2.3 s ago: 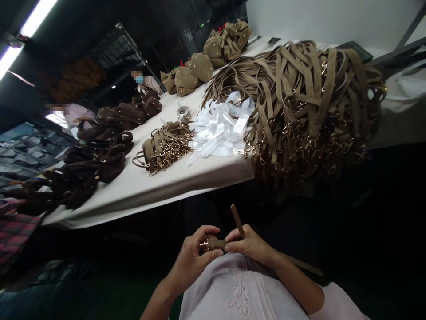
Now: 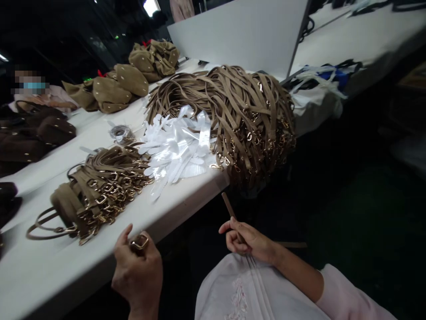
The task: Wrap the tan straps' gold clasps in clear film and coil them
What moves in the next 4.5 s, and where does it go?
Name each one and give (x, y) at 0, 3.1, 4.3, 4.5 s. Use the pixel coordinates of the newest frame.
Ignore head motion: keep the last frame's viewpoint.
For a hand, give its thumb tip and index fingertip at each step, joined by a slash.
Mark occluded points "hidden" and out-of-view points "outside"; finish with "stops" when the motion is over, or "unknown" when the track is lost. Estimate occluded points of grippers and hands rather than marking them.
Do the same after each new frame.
long tan strap: (234, 220) (236, 244) (240, 236) (240, 232)
short tan strap with gold buckle: (139, 244) (157, 271) (205, 276) (206, 276)
left hand: (143, 236)/(130, 228) (155, 242)/(161, 244) (192, 245)/(198, 235) (193, 246)/(198, 233)
right hand: (232, 218)/(222, 235) (285, 210)/(287, 214) (226, 254)/(227, 255) (226, 254)/(227, 255)

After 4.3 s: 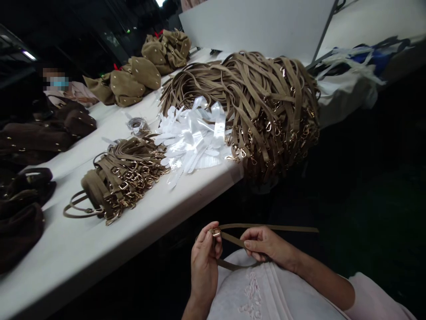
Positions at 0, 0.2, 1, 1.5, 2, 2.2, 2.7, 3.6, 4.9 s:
long tan strap: (256, 227) (256, 223) (246, 220) (245, 220) (234, 249) (231, 256) (232, 243) (261, 216) (260, 220)
short tan strap with gold buckle: (223, 261) (223, 261) (232, 248) (212, 258) (203, 256) (201, 254) (206, 244) (228, 242) (225, 239)
left hand: (210, 231)/(214, 223) (210, 232)/(214, 222) (233, 241)/(235, 229) (198, 232)/(203, 228) (179, 234)/(181, 234) (178, 232)/(178, 233) (200, 238)/(206, 226) (239, 242)/(240, 227) (234, 231)/(232, 220)
right hand: (243, 243)/(242, 244) (243, 242)/(242, 244) (241, 233)/(236, 232) (236, 241)/(224, 238) (242, 264)/(229, 260) (243, 267)/(227, 257) (235, 248)/(227, 250) (240, 221)/(239, 229) (240, 234)/(233, 230)

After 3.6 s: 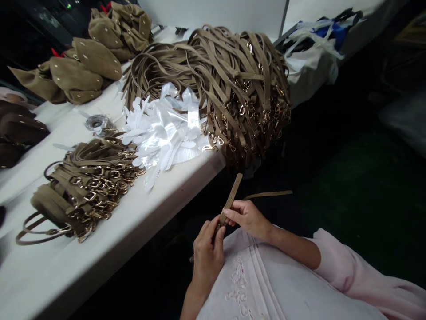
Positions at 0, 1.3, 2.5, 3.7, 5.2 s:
long tan strap: (243, 201) (242, 205) (225, 227) (223, 221) (230, 205)
short tan strap with gold buckle: (213, 233) (210, 231) (198, 249) (213, 244) (221, 239)
left hand: (224, 230)/(224, 216) (219, 220)/(216, 210) (200, 238)/(206, 238) (228, 250)/(227, 239) (228, 241)/(229, 228)
right hand: (223, 210)/(224, 217) (223, 223)/(216, 221) (221, 233)/(218, 233) (230, 264)/(231, 256) (231, 230)/(237, 236)

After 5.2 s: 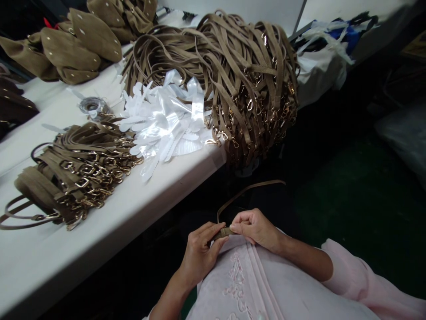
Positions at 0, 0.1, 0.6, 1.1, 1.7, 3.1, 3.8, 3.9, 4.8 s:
long tan strap: (230, 201) (231, 201) (228, 202) (232, 206) (228, 205) (241, 196) (232, 199) (237, 202) (224, 220)
short tan strap with gold buckle: (219, 235) (220, 237) (218, 244) (218, 244) (218, 245) (215, 233) (217, 240) (214, 237) (205, 247)
left hand: (226, 237)/(228, 225) (228, 240)/(231, 229) (226, 247)/(224, 235) (232, 245)/(232, 238) (232, 247)/(230, 238) (223, 232)/(221, 225) (210, 239)/(208, 247) (204, 240)/(202, 248) (201, 245)/(210, 264)
right hand: (230, 226)/(235, 233) (229, 231)/(234, 236) (230, 235)/(232, 241) (228, 235)/(232, 241) (226, 236)/(232, 242) (224, 244)/(219, 218) (229, 244)/(225, 239) (231, 241)/(226, 238) (227, 243)/(214, 232)

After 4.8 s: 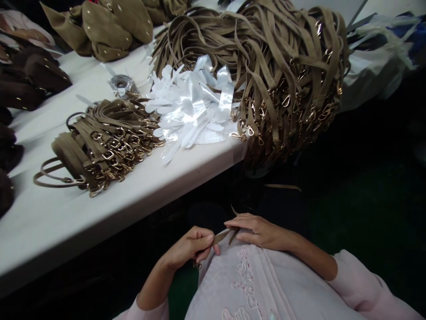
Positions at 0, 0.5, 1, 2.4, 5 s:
long tan strap: (238, 215) (246, 220) (261, 195) hidden (245, 204)
short tan strap with gold buckle: (216, 238) (210, 227) (205, 221) hidden (243, 191)
left hand: (214, 235)/(219, 255) (199, 220)/(201, 221) (204, 220)/(207, 221) unknown
right hand: (239, 238)/(226, 225) (241, 208)/(237, 215) (242, 234)/(230, 220) unknown

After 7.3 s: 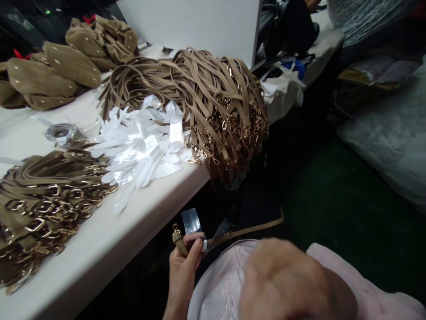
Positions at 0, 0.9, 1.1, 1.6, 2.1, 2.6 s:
long tan strap: (236, 234) (216, 238) (226, 234) (251, 228) (251, 227) (254, 223)
short tan strap with gold buckle: (180, 244) (180, 224) (183, 222) (190, 224) (189, 223) (199, 226)
clear film strip: (194, 224) (202, 217) (200, 208) (204, 217) (207, 217) (211, 218)
left hand: (201, 240)/(201, 237) (196, 221)/(191, 215) (196, 212)/(198, 220) (201, 218)/(200, 216) (200, 218)/(199, 222) (208, 222)/(205, 223)
right hand: (236, 298)/(231, 295) (193, 206)/(204, 208) (199, 206)/(203, 209) (206, 223)/(201, 225) (212, 217)/(201, 225) (212, 212)/(207, 214)

